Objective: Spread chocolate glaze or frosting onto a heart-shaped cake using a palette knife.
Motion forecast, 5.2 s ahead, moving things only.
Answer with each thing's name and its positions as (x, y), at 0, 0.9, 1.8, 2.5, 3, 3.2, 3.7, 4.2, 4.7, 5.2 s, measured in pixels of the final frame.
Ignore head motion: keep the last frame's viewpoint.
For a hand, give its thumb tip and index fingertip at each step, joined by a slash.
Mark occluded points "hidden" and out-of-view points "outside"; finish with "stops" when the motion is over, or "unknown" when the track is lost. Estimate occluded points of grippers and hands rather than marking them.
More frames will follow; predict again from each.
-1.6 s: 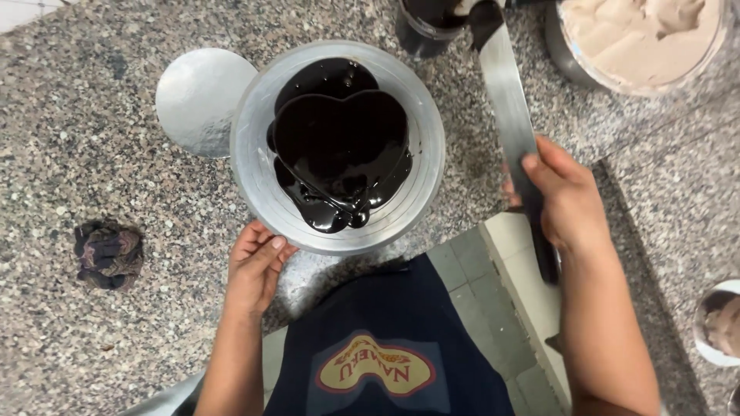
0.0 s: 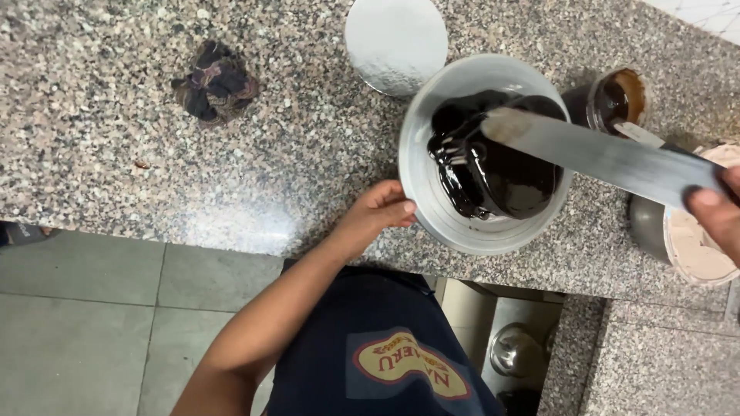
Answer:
long steel palette knife: (630, 165) (524, 156) (537, 144) (544, 142) (551, 147) (548, 125) (549, 126) (554, 123) (552, 133) (556, 136)
left hand: (408, 202)/(416, 194) (424, 207)/(428, 200) (426, 207)/(428, 201) (427, 208)/(429, 203) (429, 208)/(432, 203) (429, 207)/(432, 202) (431, 207)/(436, 201) stops
right hand: (699, 201)/(705, 194) (566, 186)/(550, 164) (592, 167)/(570, 150) (598, 159)/(576, 136) (605, 172)/(581, 145) (603, 150)/(582, 130) (599, 148)/(580, 124) (605, 147)/(585, 124) (594, 164)/(577, 141) (624, 162)/(592, 135)

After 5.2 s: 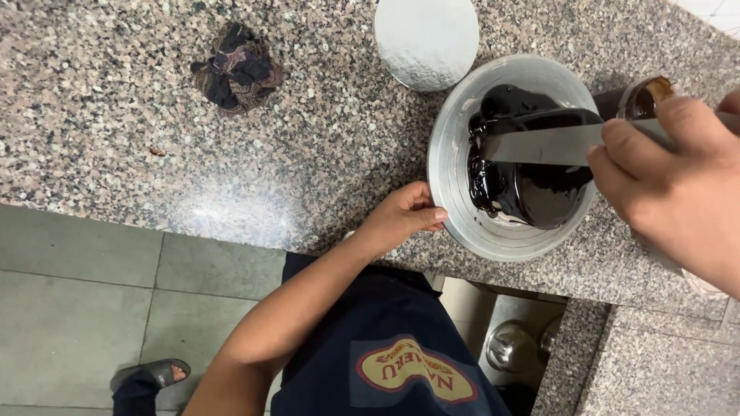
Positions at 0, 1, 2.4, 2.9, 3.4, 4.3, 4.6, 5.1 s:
long steel palette knife: (580, 144) (579, 139) (570, 180) (565, 184) (557, 186) (563, 179) (562, 171) (564, 167)
heart-shaped chocolate-glazed cake: (546, 166) (546, 166) (547, 152) (546, 149) (542, 148) (549, 153) stops
right hand: (649, 174)/(619, 146) (648, 168)/(615, 136) (621, 212)/(607, 188) (611, 220)/(599, 194) (605, 222)/(591, 196) (616, 217)/(600, 190) (620, 206)/(600, 179) (615, 196)/(603, 175)

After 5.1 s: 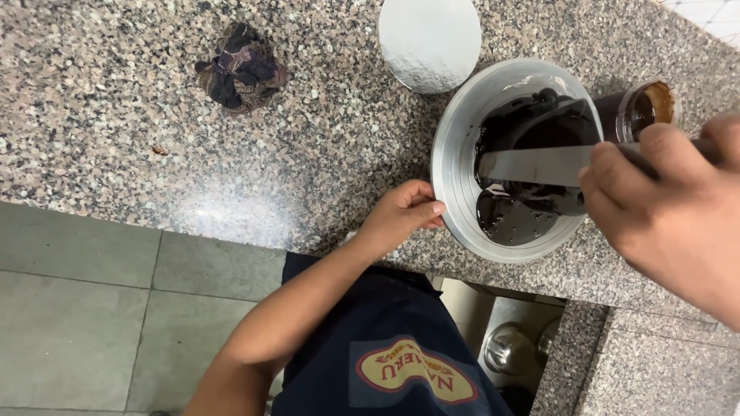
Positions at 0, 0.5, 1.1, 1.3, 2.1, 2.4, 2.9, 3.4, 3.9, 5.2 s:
long steel palette knife: (567, 165) (568, 164) (571, 167) (573, 168) (578, 156) (581, 159) (573, 140) (569, 167) (578, 152) (581, 144)
heart-shaped chocolate-glazed cake: (553, 150) (555, 150) (555, 156) (556, 160) (555, 161) (552, 161) (548, 162) (547, 161) (546, 164) (555, 170)
left hand: (440, 205)/(443, 202) (442, 211)/(445, 208) (443, 211)/(447, 205) (441, 201)/(443, 193) (439, 198)/(444, 197) (442, 205)/(444, 194) (441, 213)/(442, 203) (436, 201)/(437, 192) (437, 206)/(438, 198) (447, 223)/(449, 216)
right hand: (616, 195)/(605, 174) (618, 198)/(606, 177) (626, 197)/(608, 174) (628, 200)/(608, 177) (633, 184)/(620, 165) (629, 183)/(617, 170) (629, 169)/(604, 145) (627, 195)/(606, 176) (654, 173)/(621, 153) (634, 173)/(616, 149)

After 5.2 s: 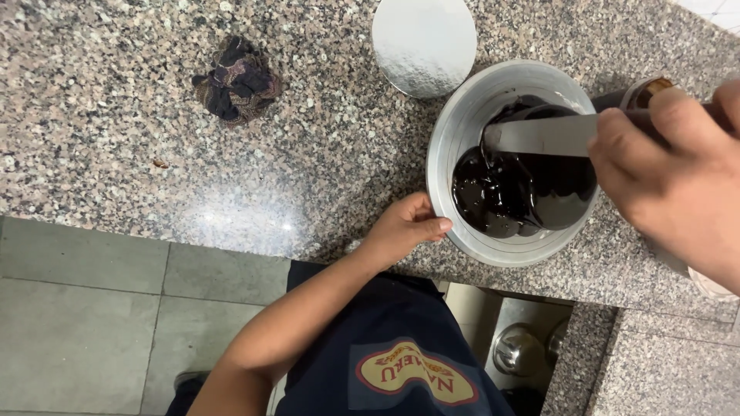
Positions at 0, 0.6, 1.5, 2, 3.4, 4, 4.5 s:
long steel palette knife: (575, 135) (568, 135) (568, 137) (577, 136) (568, 173) (565, 179) (568, 168)
left hand: (446, 221)/(448, 214) (450, 230)/(455, 225) (451, 234)/(455, 233) (437, 214)/(441, 217) (441, 212)/(445, 209) (444, 208)/(446, 198) (448, 214)/(449, 204)
right hand: (631, 163)/(611, 139) (625, 170)/(611, 136) (631, 167)/(610, 141) (642, 167)/(615, 138) (618, 203)/(600, 180) (626, 213)/(605, 186) (624, 206)/(610, 178)

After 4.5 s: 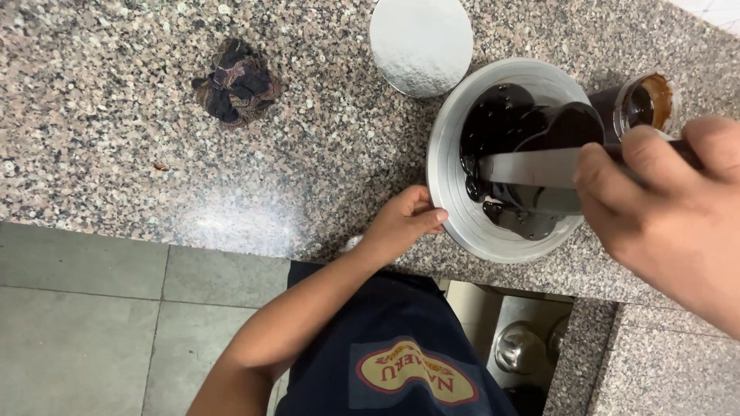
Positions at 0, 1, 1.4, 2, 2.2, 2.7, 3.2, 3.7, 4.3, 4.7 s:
long steel palette knife: (562, 166) (560, 171) (561, 172) (566, 169) (565, 171) (567, 179) (566, 154) (568, 176) (569, 198) (570, 203)
left hand: (443, 212)/(444, 202) (439, 207)/(440, 192) (437, 205)/(437, 192) (435, 203)/(437, 196) (437, 206)/(437, 195) (436, 202)/(438, 191) (437, 207)/(438, 199) (436, 201)/(438, 194) (434, 197)/(436, 191) (433, 196)/(435, 190)
right hand: (618, 205)/(603, 177) (620, 207)/(600, 178) (621, 205)/(603, 179) (623, 201)/(604, 176) (622, 204)/(604, 175) (624, 206)/(604, 180) (617, 180)/(606, 161) (619, 203)/(603, 180) (625, 233)/(606, 203) (624, 232)/(608, 207)

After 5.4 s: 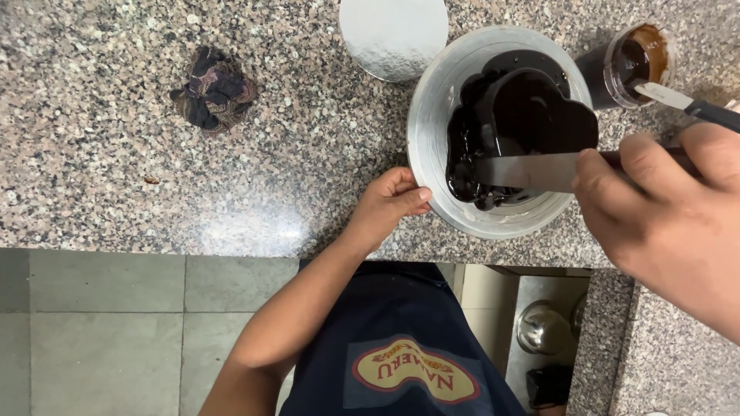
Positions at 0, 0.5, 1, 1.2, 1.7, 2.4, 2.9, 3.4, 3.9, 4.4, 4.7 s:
long steel palette knife: (560, 171) (562, 189) (565, 204) (567, 211) (582, 223) outside (611, 151) (622, 165) (624, 189) (613, 166) (570, 220)
round metal cake turntable: (499, 132) (498, 129) (496, 127) (496, 127) (494, 125) (483, 130) (468, 141) (458, 149) (461, 147) (456, 138) (450, 131)
heart-shaped chocolate-glazed cake: (536, 126) (536, 126) (536, 126) (536, 126) (536, 126) (536, 126) (536, 126) (521, 153) (534, 150) (528, 138) (519, 127)
left hand: (426, 190)/(429, 184) (424, 188)/(428, 184) (422, 188)/(425, 182) (421, 188)/(425, 180) (417, 187)/(420, 179) (405, 198)/(407, 189) (394, 215)/(397, 207) (362, 184)/(367, 176) (381, 212)/(388, 205) (354, 175)/(363, 164) (353, 179)/(361, 169)
right hand: (613, 200)/(599, 172) (623, 222)/(603, 187) (631, 234)/(612, 202) (633, 243)/(612, 207) (643, 269)/(621, 232) outside (603, 186)/(613, 161) (624, 178)/(612, 175) (618, 211)/(608, 211) (604, 192)/(613, 171) (567, 236)/(573, 204)

